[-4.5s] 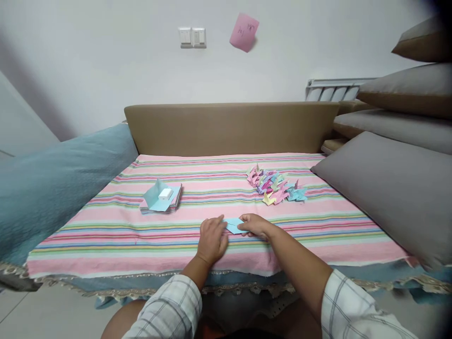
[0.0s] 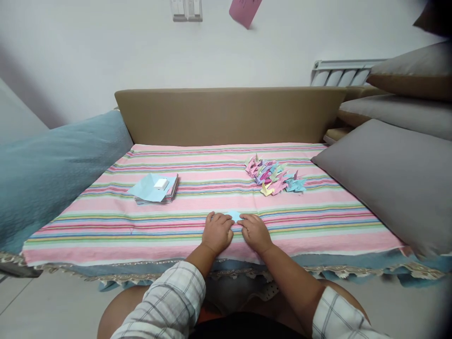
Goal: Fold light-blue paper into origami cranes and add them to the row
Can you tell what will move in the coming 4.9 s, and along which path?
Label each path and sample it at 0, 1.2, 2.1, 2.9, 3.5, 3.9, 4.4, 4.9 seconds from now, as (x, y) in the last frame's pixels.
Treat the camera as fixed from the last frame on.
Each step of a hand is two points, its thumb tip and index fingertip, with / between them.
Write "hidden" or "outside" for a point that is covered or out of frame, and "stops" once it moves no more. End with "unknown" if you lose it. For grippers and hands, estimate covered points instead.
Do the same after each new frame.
left hand: (230, 229)/(236, 223) (227, 227)/(232, 224) (233, 236)/(240, 225) (239, 235)/(238, 220) (226, 228)/(234, 224) (226, 227)/(233, 226) (229, 229)/(234, 226) (233, 225)/(231, 227)
right hand: (246, 226)/(237, 224) (243, 227)/(235, 223) (243, 228)/(237, 221) (241, 234)/(236, 229) (242, 222)/(236, 219) stops

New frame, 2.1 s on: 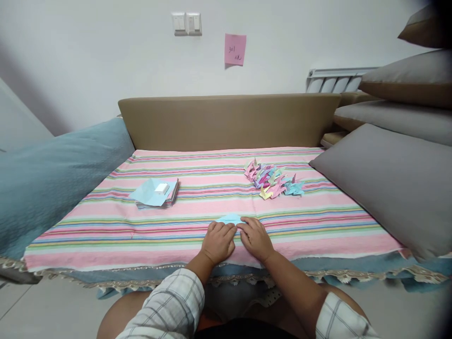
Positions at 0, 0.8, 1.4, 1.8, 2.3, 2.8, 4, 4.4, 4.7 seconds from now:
left hand: (232, 239)/(239, 228) (239, 238)/(237, 224) (226, 232)/(233, 228) (226, 231)/(233, 229) (228, 232)/(233, 230) (232, 228)/(231, 230) (229, 227)/(236, 227) (229, 231)/(236, 229) (229, 233)/(236, 229)

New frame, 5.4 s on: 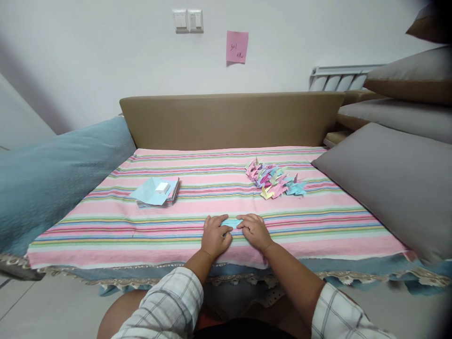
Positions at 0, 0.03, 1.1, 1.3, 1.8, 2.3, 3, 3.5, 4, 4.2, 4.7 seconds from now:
left hand: (227, 233)/(233, 231) (227, 233)/(233, 231) (231, 227)/(235, 221) (231, 228)/(234, 222) stops
right hand: (245, 228)/(236, 229) (245, 228)/(236, 229) (244, 224)/(236, 222) (239, 219)/(235, 217) (237, 221)/(233, 219) stops

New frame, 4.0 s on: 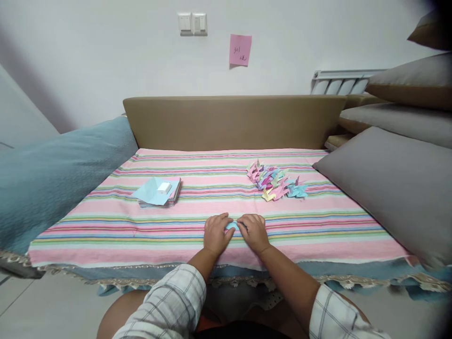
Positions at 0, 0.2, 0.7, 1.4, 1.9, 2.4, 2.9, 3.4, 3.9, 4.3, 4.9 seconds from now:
left hand: (233, 229)/(233, 221) (233, 229)/(233, 220) (234, 228)/(233, 221) (233, 228)/(233, 219) (233, 229)/(231, 222) (233, 228)/(233, 223) (228, 228)/(234, 224) (229, 228)/(236, 227) (229, 228)/(236, 229) (231, 234)/(236, 231) (239, 244)/(241, 231)
right hand: (238, 223)/(237, 223) (238, 223)/(237, 221) (238, 223)/(237, 223) (238, 223)/(237, 221) (239, 223)/(237, 223) (237, 226)/(236, 227) (239, 227)/(237, 228) (243, 227)/(242, 225) (245, 230)/(243, 231) (249, 233)/(243, 230) (248, 236)/(241, 229)

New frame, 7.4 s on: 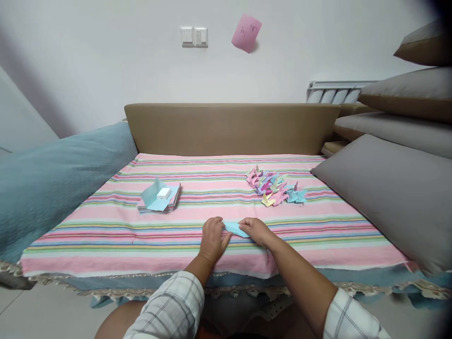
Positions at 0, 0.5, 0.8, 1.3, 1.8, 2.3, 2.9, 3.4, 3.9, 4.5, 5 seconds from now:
light-blue folded origami paper: (235, 228) (236, 232) (236, 232) (235, 231) (236, 232) (236, 231) (238, 231) (238, 231) (235, 231) (243, 232) (244, 231)
left hand: (229, 232)/(227, 225) (236, 245)/(240, 237) (236, 244)/(240, 237) (235, 245)/(239, 237) (235, 245)/(239, 236) (234, 243)/(236, 240) (234, 242)/(238, 236) (228, 236)/(231, 233) (217, 234)/(222, 233) (247, 258)/(244, 233) (246, 256)/(244, 234)
right hand: (240, 226)/(237, 228) (238, 227)/(236, 227) (239, 230)/(237, 228) (240, 229)/(239, 229) (241, 231)/(238, 229) (241, 234)/(237, 233) (246, 237)/(243, 235) (248, 238)/(244, 235) (248, 239)/(243, 235) (250, 238)/(247, 234) (253, 239)/(248, 233)

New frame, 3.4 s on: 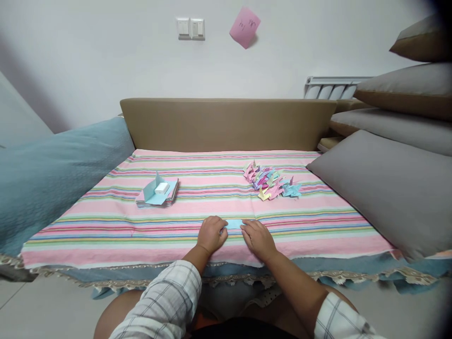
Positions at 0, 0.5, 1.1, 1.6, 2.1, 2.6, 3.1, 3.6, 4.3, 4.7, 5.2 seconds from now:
left hand: (224, 229)/(228, 226) (214, 227)/(219, 226) (242, 249)/(240, 226) (242, 247)/(240, 226) (231, 240)/(233, 224) (229, 227)/(230, 225) (229, 229)/(229, 218) (229, 229)/(228, 221) (229, 230)/(228, 221) (229, 229)/(228, 220) (224, 230)/(230, 224)
right hand: (243, 231)/(240, 227) (244, 231)/(240, 227) (245, 230)/(243, 226) (248, 231)/(244, 226) (242, 229)/(233, 224) (234, 224)/(232, 225) (234, 224)/(228, 216) (234, 222)/(225, 216) (233, 218)/(228, 217) (235, 217)/(228, 211) (238, 226)/(230, 223)

